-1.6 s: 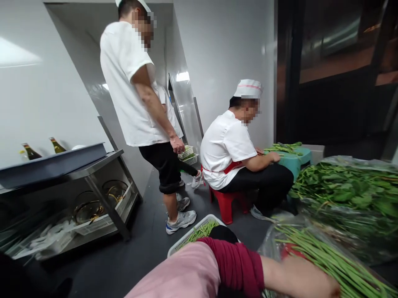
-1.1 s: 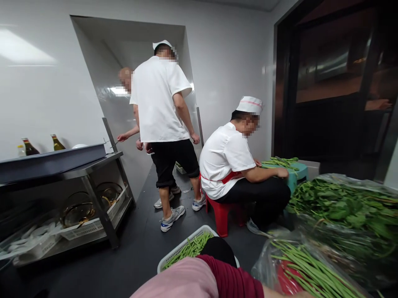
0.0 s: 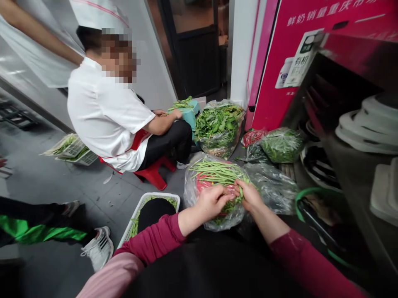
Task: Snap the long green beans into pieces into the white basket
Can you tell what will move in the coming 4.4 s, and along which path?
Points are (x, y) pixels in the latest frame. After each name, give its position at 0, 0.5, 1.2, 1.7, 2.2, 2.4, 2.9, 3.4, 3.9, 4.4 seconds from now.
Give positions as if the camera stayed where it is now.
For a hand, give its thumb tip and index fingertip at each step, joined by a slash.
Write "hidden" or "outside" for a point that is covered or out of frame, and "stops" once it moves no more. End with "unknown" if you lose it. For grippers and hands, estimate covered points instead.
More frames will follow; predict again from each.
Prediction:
bunch of long green beans: (238, 194) (227, 204) (223, 202) (226, 197) (228, 194) (230, 192) (232, 200) (229, 204) (239, 199) (229, 210)
left hand: (230, 192)/(225, 194) (213, 195)/(210, 196) (218, 199)/(214, 205) (211, 177)/(214, 189) (217, 168)/(213, 173) (220, 176)/(218, 177) (233, 198)/(229, 201) (212, 177)/(211, 183) (214, 182)/(208, 184) (218, 189)/(215, 201)
right hand: (232, 181)/(235, 188) (220, 197)/(221, 199) (215, 190)/(215, 194) (218, 195)/(221, 202) (225, 189)/(222, 195) (229, 183)/(229, 190) (229, 182)/(229, 190) (222, 202)/(224, 208) (234, 184)/(235, 190) (220, 203)/(220, 201)

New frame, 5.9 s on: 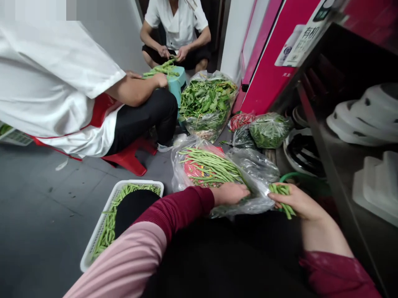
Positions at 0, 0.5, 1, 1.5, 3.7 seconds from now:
bunch of long green beans: (282, 199) (271, 178) (267, 179) (238, 188) (237, 191)
right hand: (270, 197)/(275, 198) (259, 172)/(262, 174) (256, 173)/(259, 171) (231, 180)/(227, 179) (226, 175)/(227, 179)

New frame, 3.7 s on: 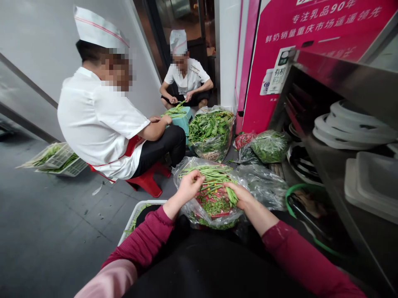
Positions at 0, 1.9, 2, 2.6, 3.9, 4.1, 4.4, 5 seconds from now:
bunch of long green beans: (230, 195) (228, 188) (234, 188) (233, 189) (236, 193) (236, 191) (230, 202) (219, 193)
left hand: (205, 178)/(202, 182) (221, 183)/(215, 187) (218, 177)/(211, 181) (217, 176)/(216, 181) (214, 177)/(210, 181) (222, 185)/(217, 188) (220, 189)/(218, 191) (225, 205)/(214, 182)
right hand: (223, 184)/(224, 187) (225, 191)/(224, 185) (226, 187)/(226, 183) (226, 184)/(225, 182) (229, 182)/(230, 184) (229, 182)/(229, 184) (221, 195)/(221, 195) (212, 186)/(214, 183)

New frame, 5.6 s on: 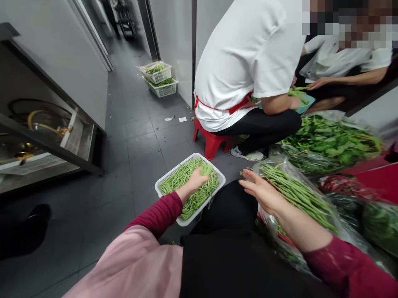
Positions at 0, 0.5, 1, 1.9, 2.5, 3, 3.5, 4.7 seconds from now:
bunch of long green beans: (205, 171) (195, 174) hidden hidden hidden hidden hidden hidden
bunch of long green beans: hidden hidden (304, 198) (390, 231) (387, 225) (383, 232) (367, 221) (391, 222)
left hand: (210, 177)/(210, 171) (202, 182)/(197, 176) (292, 211)/(291, 213) (364, 231)/(342, 232) (358, 229)/(344, 228) (354, 233)/(338, 233) (342, 208)/(322, 214) (391, 226)/(378, 225)
right hand: (239, 179)/(241, 170) (320, 225)/(316, 223) (310, 214)/(302, 208) outside/(382, 222) (388, 221)/(376, 218) (392, 224)/(379, 224) (371, 220)/(352, 217) (365, 217)/(356, 226)

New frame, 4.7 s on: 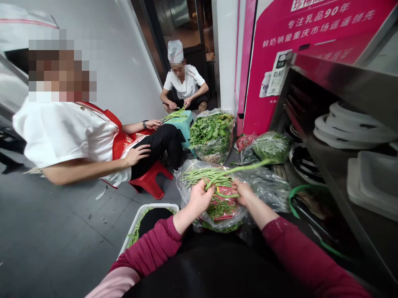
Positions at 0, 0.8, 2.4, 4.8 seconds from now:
bunch of long green beans: (227, 175) (225, 194) (232, 194) (233, 199)
left hand: (214, 186)/(212, 189) (219, 186)/(215, 191) (224, 200)/(226, 205) (221, 189)/(219, 193)
right hand: (229, 177)/(231, 186) (224, 182)/(224, 188) (224, 189)/(225, 193) (228, 188)/(230, 195)

